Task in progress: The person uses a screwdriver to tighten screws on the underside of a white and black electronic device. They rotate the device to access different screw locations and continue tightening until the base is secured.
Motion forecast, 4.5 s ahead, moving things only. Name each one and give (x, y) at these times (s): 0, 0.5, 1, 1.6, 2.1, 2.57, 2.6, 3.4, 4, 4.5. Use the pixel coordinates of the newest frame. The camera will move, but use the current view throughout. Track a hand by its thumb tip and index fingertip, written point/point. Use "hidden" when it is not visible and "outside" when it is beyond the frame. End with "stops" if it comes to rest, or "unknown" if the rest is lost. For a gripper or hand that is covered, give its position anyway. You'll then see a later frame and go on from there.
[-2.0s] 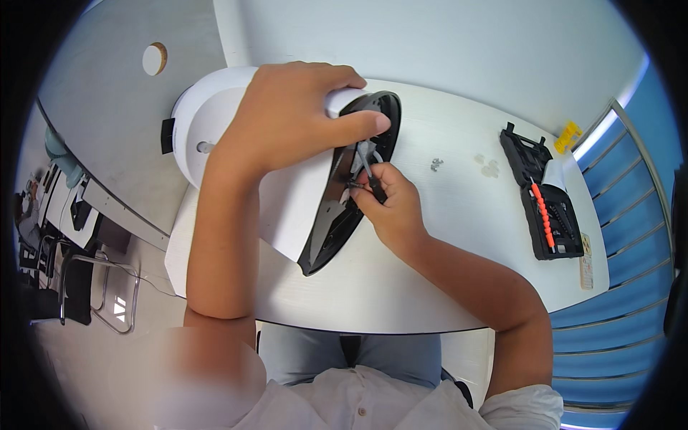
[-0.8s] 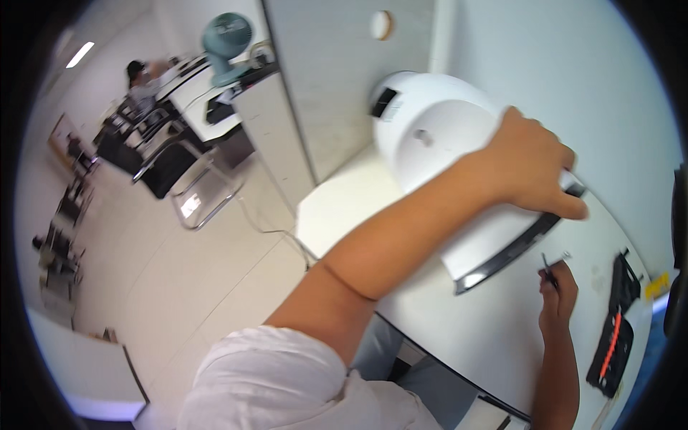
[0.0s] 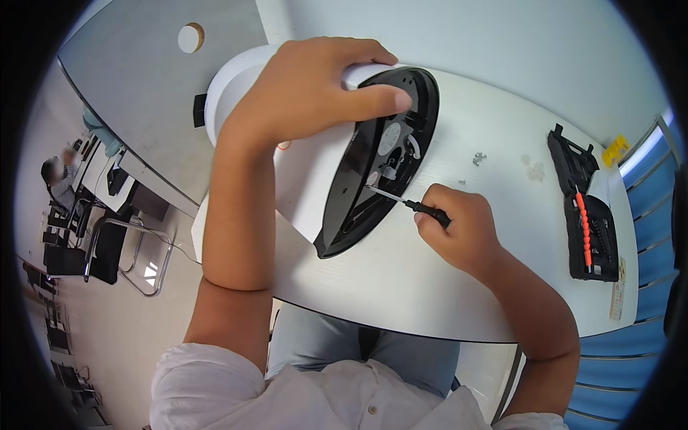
right hand: (424, 211)/(434, 216) (427, 206)/(436, 218) (424, 208)/(437, 220) (415, 221)/(427, 228) (414, 219)/(425, 230) (423, 214)/(423, 231) (423, 214)/(422, 230) (414, 211)/(425, 207) (422, 210)/(430, 211) (421, 214)/(429, 213)

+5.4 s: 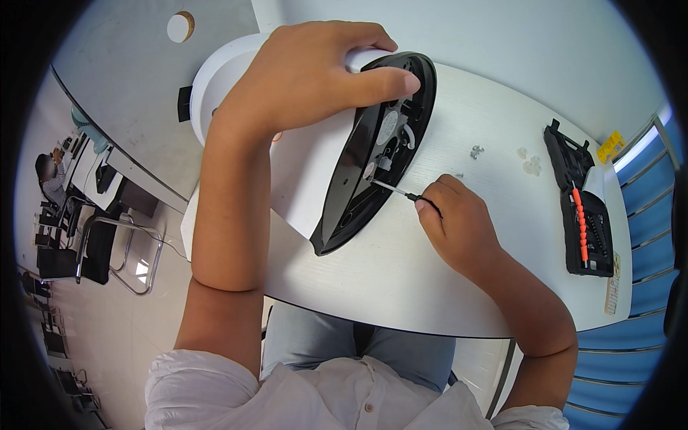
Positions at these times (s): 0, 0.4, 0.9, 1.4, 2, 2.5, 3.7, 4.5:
black-handled screwdriver: (413, 197) (412, 200) (413, 195) (412, 200) (414, 199) (413, 197) (414, 200) (430, 197)

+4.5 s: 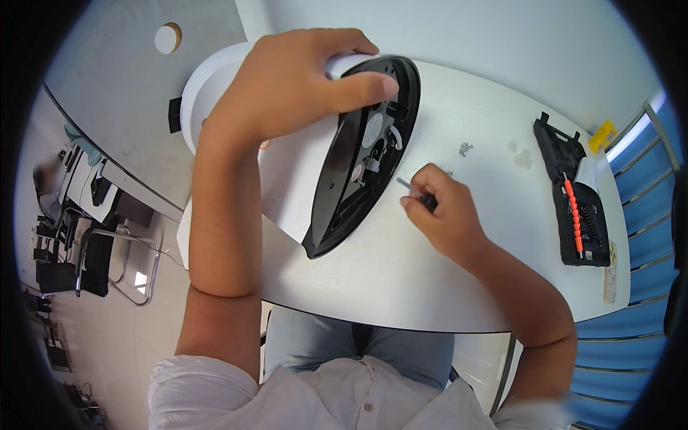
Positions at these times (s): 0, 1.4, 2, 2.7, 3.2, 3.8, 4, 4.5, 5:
white appliance with black base: (303, 153) (329, 144) (336, 146) (332, 147) stops
black-handled screwdriver: (420, 196) (450, 174) (416, 179) (414, 177) (416, 175) (418, 176) (415, 174) (415, 171) (411, 181)
small silver screw: (449, 173) hidden (383, 161) stops
right hand: (405, 202)/(415, 195) (452, 183)/(464, 183) (430, 190)/(432, 191) (426, 188)/(433, 187) (425, 189)/(433, 183) (426, 178)/(433, 199) (424, 180)/(431, 196) (419, 180)/(431, 184) (415, 192)/(435, 195)

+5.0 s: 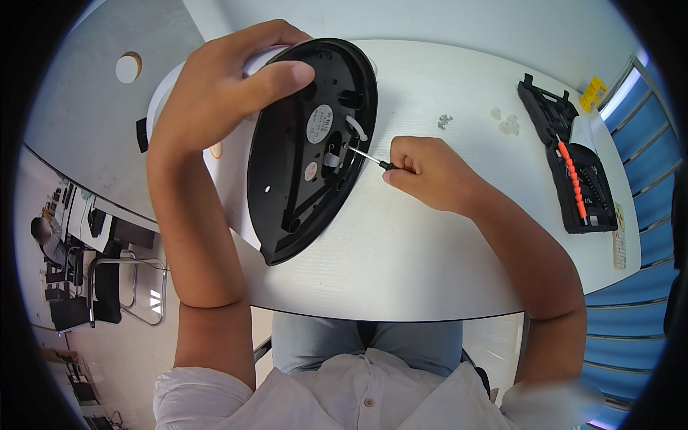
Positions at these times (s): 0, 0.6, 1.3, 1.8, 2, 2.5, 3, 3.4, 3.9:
right hand: (391, 176)/(413, 177) (392, 157)/(412, 164) (388, 164)/(404, 156) (391, 160)/(407, 166) (392, 166)/(408, 164) (391, 160)/(406, 157) (389, 174)/(404, 165) (396, 166)/(412, 177) (391, 173)/(403, 162)

